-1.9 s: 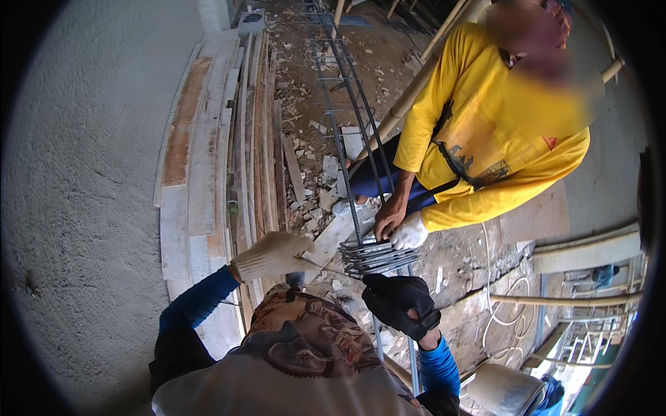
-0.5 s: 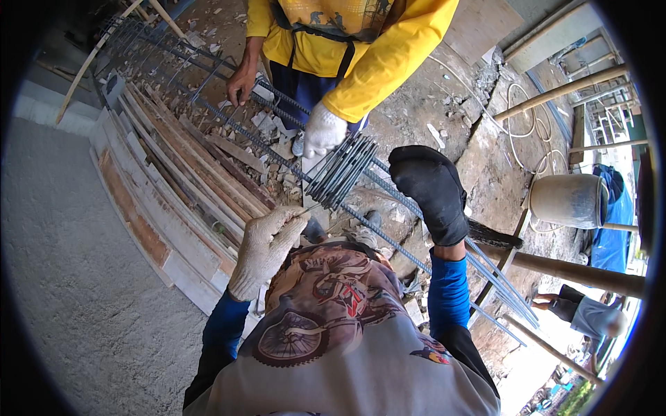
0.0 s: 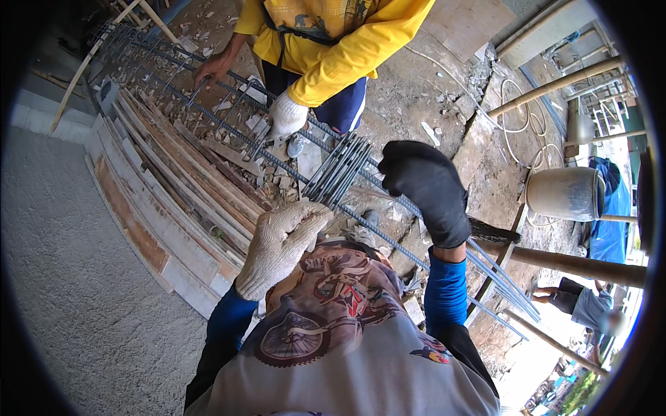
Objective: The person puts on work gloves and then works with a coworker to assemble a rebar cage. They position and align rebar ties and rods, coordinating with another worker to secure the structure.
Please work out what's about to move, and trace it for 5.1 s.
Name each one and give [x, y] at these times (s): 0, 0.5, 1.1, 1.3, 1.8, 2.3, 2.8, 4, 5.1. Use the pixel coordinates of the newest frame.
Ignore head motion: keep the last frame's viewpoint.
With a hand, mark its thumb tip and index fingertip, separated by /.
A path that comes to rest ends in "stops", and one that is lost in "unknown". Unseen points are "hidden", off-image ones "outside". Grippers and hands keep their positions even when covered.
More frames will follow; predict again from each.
thin tie wire: [329, 214] [336, 216] [352, 219] [357, 220] [370, 222] [368, 236] [365, 232] [361, 231] [381, 262]
left hand: [320, 218]/[327, 214] [327, 229]/[331, 218] [345, 231]/[342, 248] [352, 242]/[357, 245] [355, 235]/[360, 226] [363, 247]/[366, 244] [358, 242]/[365, 242] [353, 235]/[351, 245] [372, 264]/[371, 264]
right hand: [403, 171]/[393, 147] [436, 163]/[419, 139] [359, 203]/[374, 162] [410, 199]/[421, 169] [386, 240]/[389, 216] [385, 233]/[384, 213] [402, 226]/[396, 202] [382, 236]/[389, 203] [404, 275]/[409, 266]

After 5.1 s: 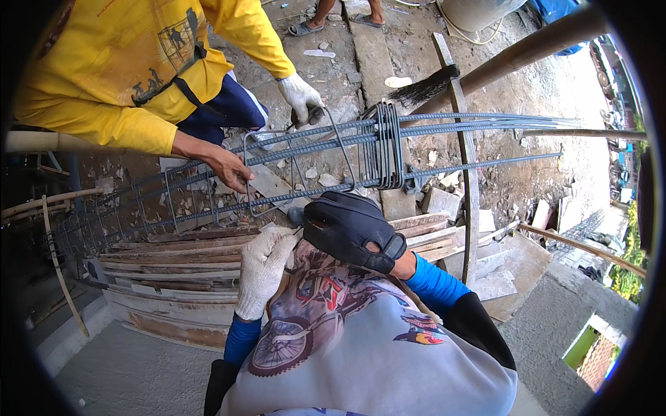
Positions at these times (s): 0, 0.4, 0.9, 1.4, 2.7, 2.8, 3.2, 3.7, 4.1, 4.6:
thin tie wire: [299, 230] [336, 231] [358, 235] hidden hidden hidden hidden hidden hidden hidden
rectangular steel stirrup: hidden hidden hidden [405, 147] [456, 139] stops
rectangular steel stirrup: hidden hidden hidden hidden hidden hidden hidden [382, 150] [418, 146] [432, 143]
left hand: [289, 240]/[292, 238] [325, 236]/[327, 238] [354, 231]/[354, 235] [355, 232]/[354, 234] [350, 231]/[349, 234] [349, 233]/[349, 235] [346, 234]/[346, 236] [351, 226]/[352, 231] stops
right hand: [313, 231]/[315, 216] [373, 230]/[353, 213] [415, 198]/[399, 194] [401, 163]/[398, 163] [443, 168]/[443, 169] [432, 172]/[433, 173] [407, 187]/[407, 185] [388, 172]/[386, 169] [428, 166]/[424, 160] [425, 171]/[423, 160]

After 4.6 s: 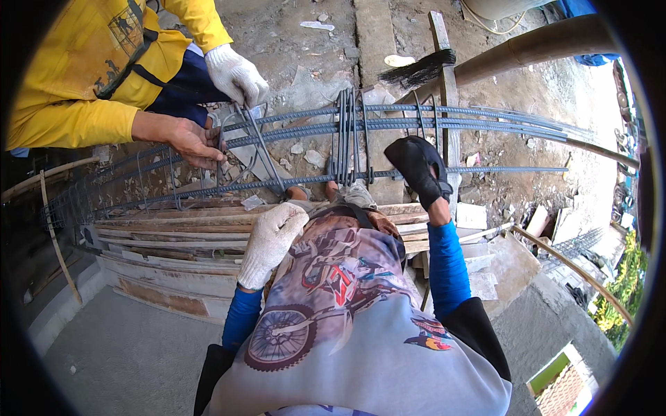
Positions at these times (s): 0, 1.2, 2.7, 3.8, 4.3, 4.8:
rectangular steel stirrup: [365, 135] [396, 132] stops
rectangular steel stirrup: hidden [363, 137] [382, 132] [340, 145] [358, 146] [375, 146]
left hand: [303, 216]/[304, 220] [312, 213]/[311, 213] [316, 193]/[320, 199] [301, 198]/[305, 204] [294, 198]/[298, 206] [313, 190]/[318, 195]
right hand: [402, 165]/[402, 153] [366, 158]/[365, 150] [359, 143]/[364, 141] [340, 164]/[336, 159] [351, 177]/[347, 170] [368, 174]/[367, 165]

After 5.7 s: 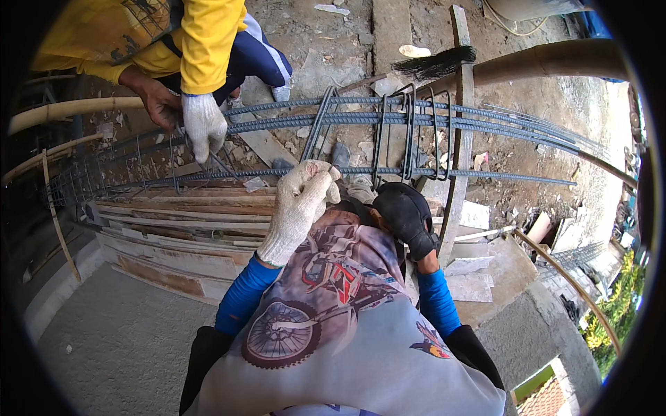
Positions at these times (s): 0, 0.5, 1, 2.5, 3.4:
thin tie wire: [331, 173] [271, 195] [277, 183] [384, 291] [344, 237]
left hand: [326, 175]/[335, 176] [223, 181]/[231, 171] [217, 174]/[223, 163] [315, 192]/[333, 198] [315, 156]/[327, 155]
right hand: [379, 209]/[380, 196] [309, 228]/[302, 214] [332, 218]/[335, 196] [426, 360]/[433, 357] [365, 308]/[362, 297]

